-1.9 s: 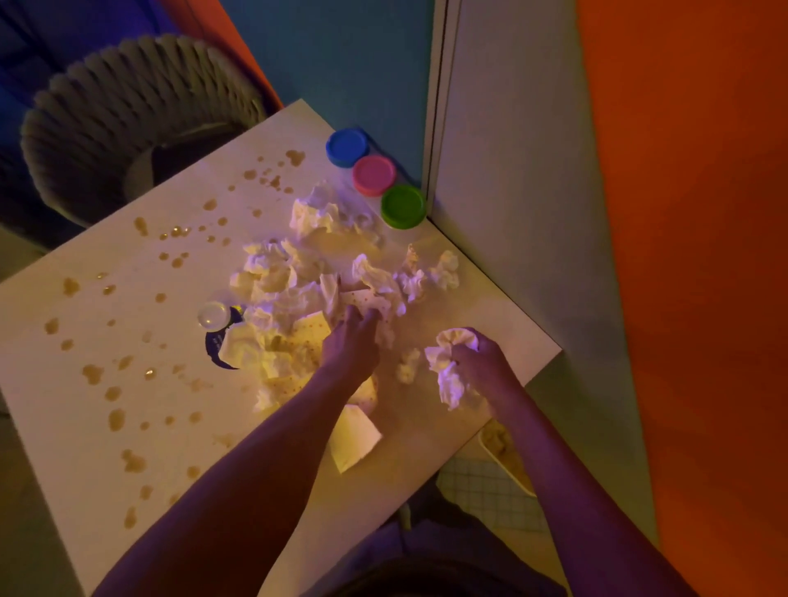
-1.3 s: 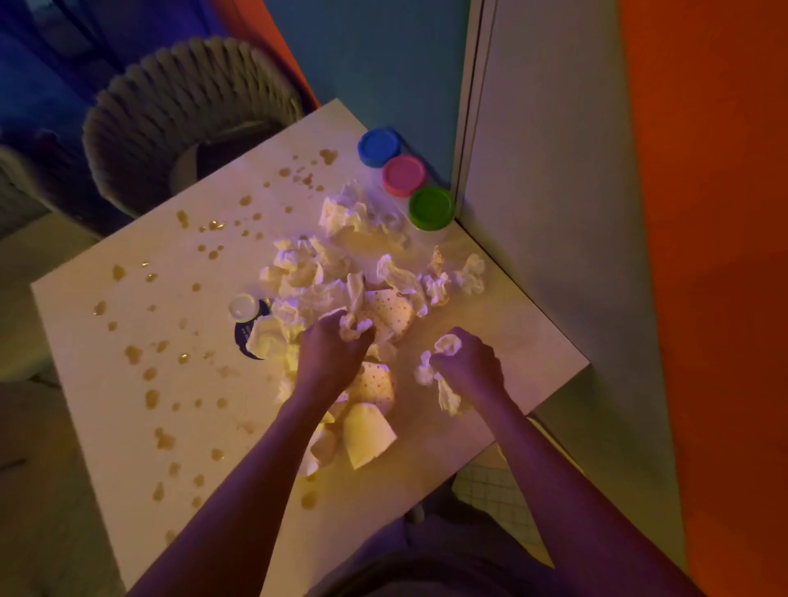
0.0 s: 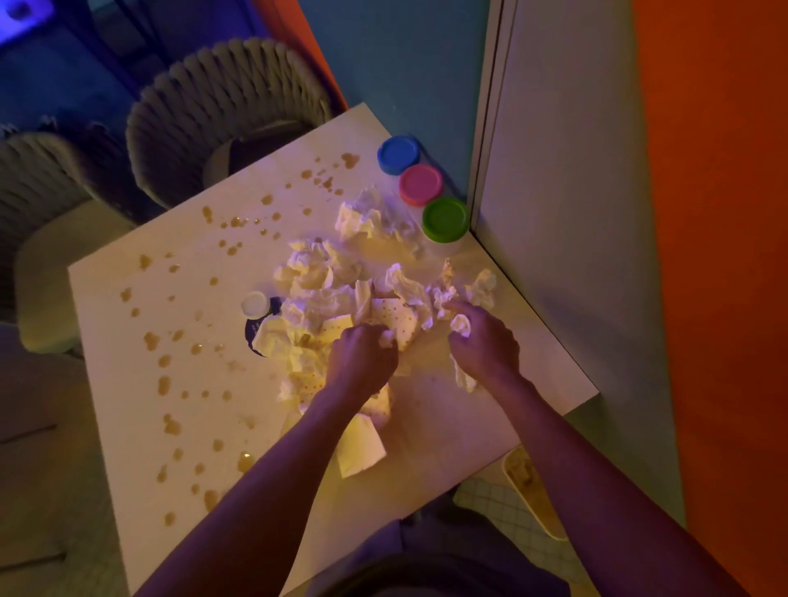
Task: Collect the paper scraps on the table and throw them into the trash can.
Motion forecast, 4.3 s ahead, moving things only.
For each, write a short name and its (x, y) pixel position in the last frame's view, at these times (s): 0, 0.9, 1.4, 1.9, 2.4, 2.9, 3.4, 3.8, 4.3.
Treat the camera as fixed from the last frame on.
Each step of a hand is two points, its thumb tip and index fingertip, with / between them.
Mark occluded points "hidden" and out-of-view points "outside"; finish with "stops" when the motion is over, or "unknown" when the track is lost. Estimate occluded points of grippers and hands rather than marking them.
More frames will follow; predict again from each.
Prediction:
crumpled white tissue wad: (462, 351) (485, 345) (502, 354) (501, 362) (506, 357) (490, 358) (508, 369) (528, 383) (538, 402)
bunch of white tissue scraps: (385, 337) (409, 295) (409, 283) (421, 285) (421, 302) (415, 317) (466, 297) (487, 299) (478, 343)
left hand: (388, 341)/(383, 355) (418, 308)/(415, 300) (419, 312)/(424, 292) (418, 303)/(419, 296) (422, 314)/(428, 293) (425, 322)/(418, 330) (452, 317)/(467, 287) (470, 307)/(498, 283) (474, 352)/(482, 329)
right hand: (457, 335)/(445, 304) (477, 333)/(483, 328) (491, 337)/(490, 315) (487, 351)/(497, 344) (493, 339)/(497, 330) (478, 334)/(487, 338) (500, 329)/(503, 346) (524, 347)/(521, 333) (544, 361)/(539, 377)

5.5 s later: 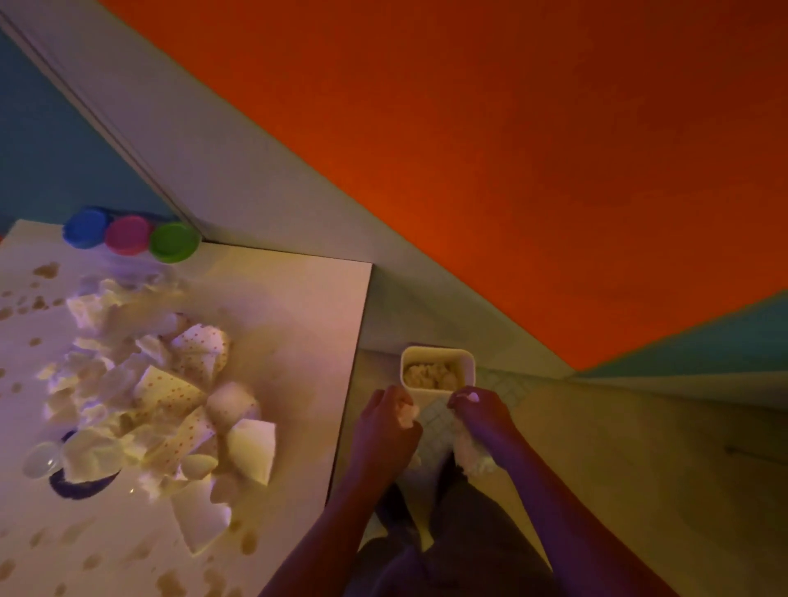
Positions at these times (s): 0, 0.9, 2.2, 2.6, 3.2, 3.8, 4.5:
crumpled white tissue wad: (469, 443) (485, 383) hidden (454, 363) (454, 363) hidden hidden
bunch of white tissue scraps: (406, 416) (458, 372) hidden (442, 366) (442, 366) hidden hidden
left hand: (415, 425)/(409, 403) (442, 392)/(440, 380) unknown
right hand: (452, 403)/(447, 410) (457, 380)/(460, 391) unknown

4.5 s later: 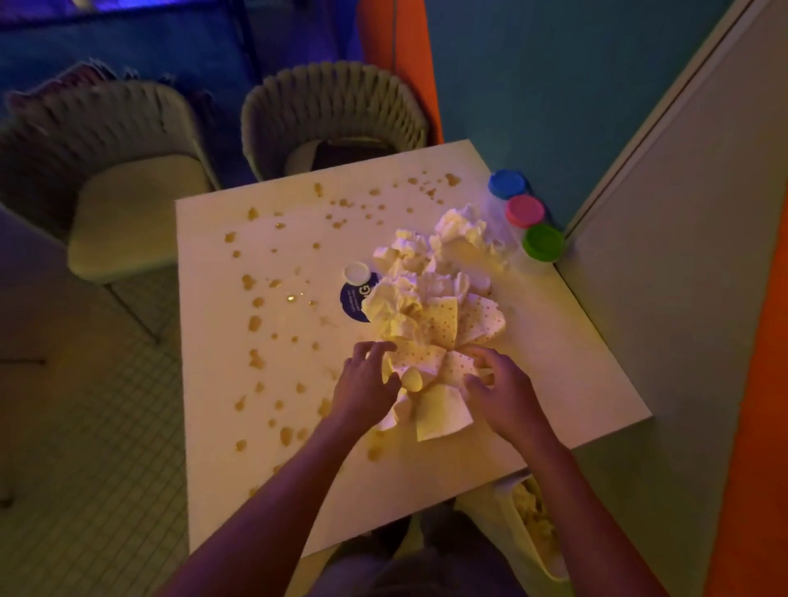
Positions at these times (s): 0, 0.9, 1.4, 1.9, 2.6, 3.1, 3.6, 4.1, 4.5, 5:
crumpled white tissue bundle: (400, 327) (377, 345) (374, 353) (363, 340) (384, 305) (370, 308) (355, 329) (372, 298) (392, 294) (385, 294)
large bunch of white tissues: (431, 288) (431, 288) (431, 288) (431, 288) (431, 288) (415, 292) (396, 292) (406, 283) (440, 274) (425, 282)
left hand: (395, 376)/(394, 346) (381, 362)/(380, 341) (374, 362)/(373, 342) (357, 342)/(363, 338) (384, 309)/(376, 291) (361, 306)/(367, 295) (330, 317)/(345, 317) (366, 309)/(365, 305) (392, 307)/(391, 279) (384, 293)/(375, 288)
right hand: (468, 379)/(466, 352) (427, 337)/(421, 319) (418, 334)/(406, 320) (423, 332)/(414, 329) (432, 333)/(439, 327) (407, 311)/(414, 276) (400, 291)/(403, 273) (404, 272)/(410, 273) (443, 260)/(442, 257) (410, 279)/(430, 270)

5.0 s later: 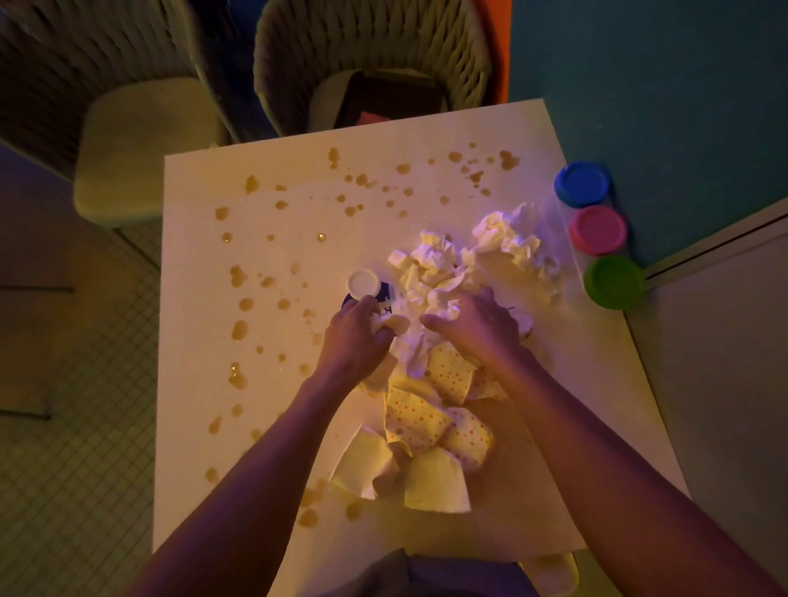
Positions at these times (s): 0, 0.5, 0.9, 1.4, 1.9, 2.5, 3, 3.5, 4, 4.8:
crumpled white tissue bundle: (392, 324) (383, 343) (403, 340) (408, 350) (417, 345) (481, 342) (505, 361) (505, 336) (509, 345) (471, 314)
large bunch of white tissues: (446, 310) (445, 306) (472, 302) (507, 299) (517, 306) (539, 321) (550, 336) (550, 345) (549, 376) (530, 349)
left hand: (388, 328)/(379, 319) (375, 345)/(369, 358) (387, 351)/(385, 339) (397, 348)/(394, 335) (417, 358)/(414, 342) (495, 339)/(494, 334) (521, 395)/(522, 326) (525, 338)/(517, 336) (524, 367)/(540, 330) (489, 325)/(495, 300)
right hand: (423, 316)/(454, 298) (442, 320)/(450, 300) (464, 296)/(469, 288) (500, 286)/(505, 278) (512, 268)/(510, 263) (537, 291)/(549, 289) (550, 306)/(553, 288) (547, 313)/(547, 301) (522, 349)/(504, 333) (519, 323)/(509, 317)

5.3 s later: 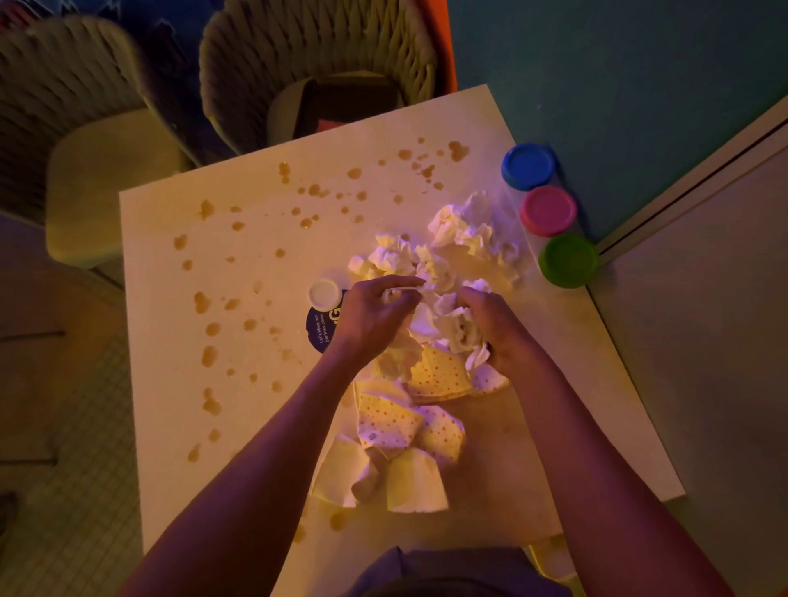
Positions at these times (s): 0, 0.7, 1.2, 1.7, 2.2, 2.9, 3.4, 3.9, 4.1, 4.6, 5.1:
crumpled white tissue bundle: (396, 332) (346, 322) (332, 314) (350, 306) (314, 313) (383, 273) (397, 266) (390, 266) (375, 259) (349, 272) (338, 308)
large bunch of white tissues: (461, 327) (492, 337) (479, 381) (454, 416) (502, 363) (489, 312) (432, 272) (429, 268) (430, 268) (398, 260) (395, 274)
left hand: (413, 294)/(421, 284) (342, 293)/(355, 285) (312, 276)/(321, 270) (349, 259)/(354, 270) (311, 269)/(293, 275) (376, 289)/(387, 251) (393, 281)/(392, 256) (393, 276)/(385, 257) (378, 266)/(370, 252) (352, 274)/(346, 271) (335, 302)/(338, 289)
right hand: (446, 303)/(438, 308) (482, 305)/(477, 319) (434, 349)/(429, 351) (407, 409)/(409, 401) (483, 321)/(486, 336) (477, 278)/(480, 282) (425, 279)/(424, 243) (423, 269)/(434, 249) (405, 259)/(432, 248) (401, 254)/(401, 228) (399, 264)/(401, 249)

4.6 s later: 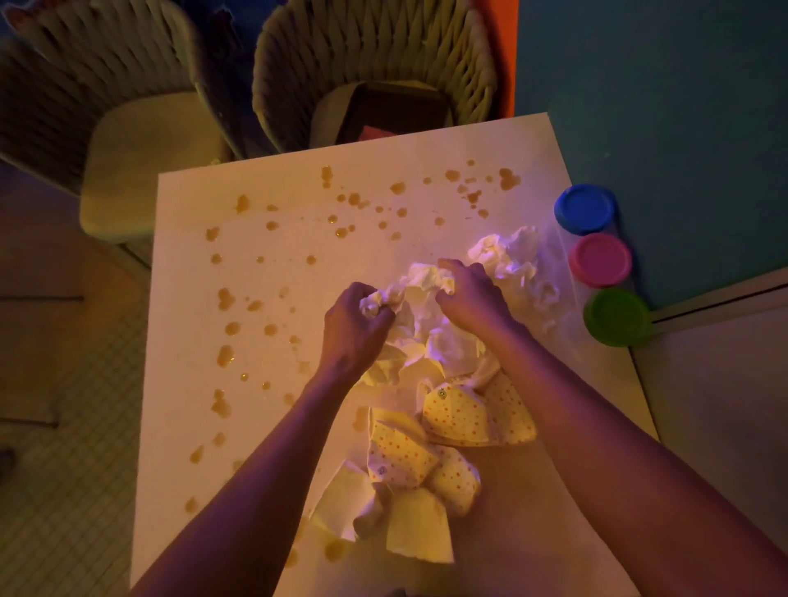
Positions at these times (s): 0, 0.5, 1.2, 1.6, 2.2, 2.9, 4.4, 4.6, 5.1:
crumpled white tissue bundle: (384, 305) (367, 341) (426, 316) (424, 309) (399, 375) (429, 390) (397, 405) stops
large bunch of white tissues: (435, 295) (427, 307) (464, 333) (444, 335) (456, 326) (541, 402) (490, 356) (476, 360) (483, 373)
left hand: (387, 309)/(381, 304) (366, 335)/(370, 321) (413, 324)/(423, 293) (419, 314)/(415, 305) (397, 385)/(412, 352) (437, 386)/(424, 358) (399, 396)/(396, 399) (406, 397)/(401, 390) (405, 399)/(401, 390)
right hand: (439, 291)/(442, 262) (434, 298)/(438, 281) (457, 344)/(458, 317) (436, 343)/(439, 320) (454, 329)/(461, 322) (512, 376)/(510, 371) (496, 367)/(485, 340) (478, 380)/(473, 337) (481, 395)/(477, 362)

